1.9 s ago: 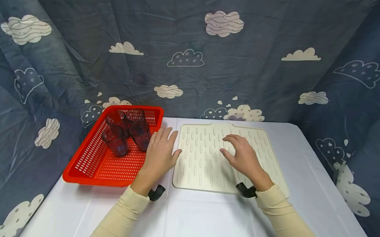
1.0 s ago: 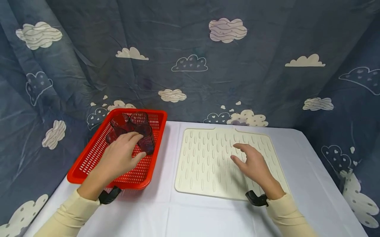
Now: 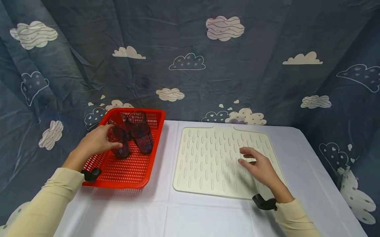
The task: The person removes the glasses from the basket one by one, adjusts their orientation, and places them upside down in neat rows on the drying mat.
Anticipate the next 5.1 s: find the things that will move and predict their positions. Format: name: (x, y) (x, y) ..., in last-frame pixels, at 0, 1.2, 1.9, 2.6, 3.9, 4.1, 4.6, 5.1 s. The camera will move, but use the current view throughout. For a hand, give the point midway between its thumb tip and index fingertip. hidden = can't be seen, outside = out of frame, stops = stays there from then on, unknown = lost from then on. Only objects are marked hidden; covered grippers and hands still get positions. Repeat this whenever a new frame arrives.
smoky blue drinking glass: (120, 142) (119, 145) (120, 145) (120, 138) (141, 117) (155, 119) (170, 116) (184, 120)
left hand: (125, 135) (127, 140) (127, 139) (118, 131) (138, 109) (152, 111) (171, 115) (182, 119)
right hand: (244, 154) (242, 156) (241, 157) (248, 157) (244, 154) (242, 154) (234, 147) (233, 145)

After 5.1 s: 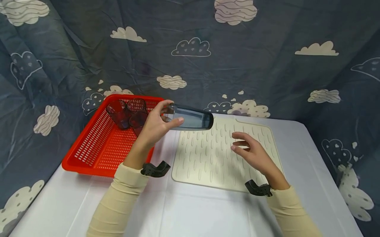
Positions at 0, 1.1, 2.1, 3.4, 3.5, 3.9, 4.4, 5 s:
smoky blue drinking glass: (189, 118) (219, 136) (249, 127) (276, 120) (275, 121) (269, 127) (266, 129) (266, 130)
left hand: (184, 111) (210, 128) (205, 135) (152, 132) (150, 132) (144, 131) (139, 132) (138, 132)
right hand: (236, 139) (236, 135) (264, 124) (283, 107) (281, 109) (276, 114) (274, 118) (275, 121)

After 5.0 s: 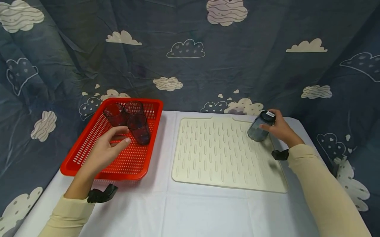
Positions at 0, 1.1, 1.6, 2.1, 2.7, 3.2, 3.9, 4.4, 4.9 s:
smoky blue drinking glass: (139, 129) (139, 129) (139, 129) (139, 129) (140, 129) (140, 129) (141, 131) (137, 131) (122, 117)
left hand: (136, 133) (123, 123) (129, 122) (137, 123) (145, 123) (147, 123) (145, 129) (140, 128) (121, 112)
right hand: (270, 117) (269, 110) (256, 108) (244, 118) (238, 132) (234, 139) (238, 143) (239, 145) (239, 147)

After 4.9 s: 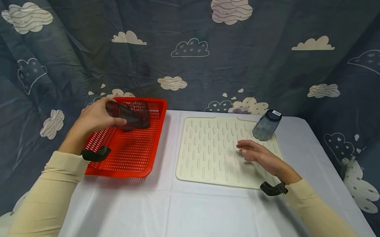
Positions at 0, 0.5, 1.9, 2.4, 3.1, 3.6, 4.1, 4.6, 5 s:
smoky blue drinking glass: (128, 115) (134, 110) (200, 137) (205, 142) (206, 142) (210, 128) (227, 117) (236, 110) (240, 108)
left hand: (127, 111) (133, 106) (195, 133) (199, 137) (199, 136) (198, 126) (191, 127) (185, 131) (186, 131)
right hand: (244, 146) (242, 146) (237, 142) (232, 143) (221, 138) (228, 123) (243, 112) (253, 104) (255, 101)

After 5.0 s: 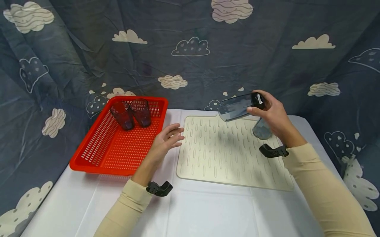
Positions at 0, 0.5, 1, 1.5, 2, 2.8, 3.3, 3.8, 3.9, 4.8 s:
smoky blue drinking glass: (240, 107) (242, 107) (239, 114) (237, 120) stops
left hand: (186, 130) (192, 132) (193, 136) (194, 137) (196, 136) (196, 136) (185, 133) (172, 134) (173, 135) (147, 119)
right hand: (256, 100) (254, 99) (247, 105) (245, 109) (244, 112) (243, 113) (247, 109) (254, 120) (254, 124) (244, 144)

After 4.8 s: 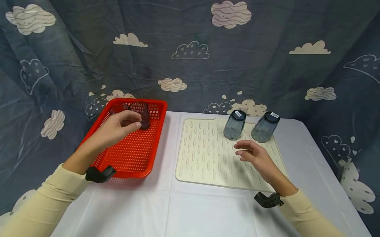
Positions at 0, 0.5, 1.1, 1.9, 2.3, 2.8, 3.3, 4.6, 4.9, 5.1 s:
smoky blue drinking glass: (120, 109) (120, 109) (120, 109) (120, 109) (128, 117) (128, 118) (124, 120) (113, 113) (113, 105) (119, 101)
left hand: (147, 121) (127, 112) (130, 110) (130, 111) (131, 111) (129, 113) (127, 117) (111, 109) (109, 100) (115, 96)
right hand: (242, 147) (239, 151) (236, 158) (239, 162) (238, 161) (238, 161) (236, 161) (238, 161) (239, 162) (241, 163)

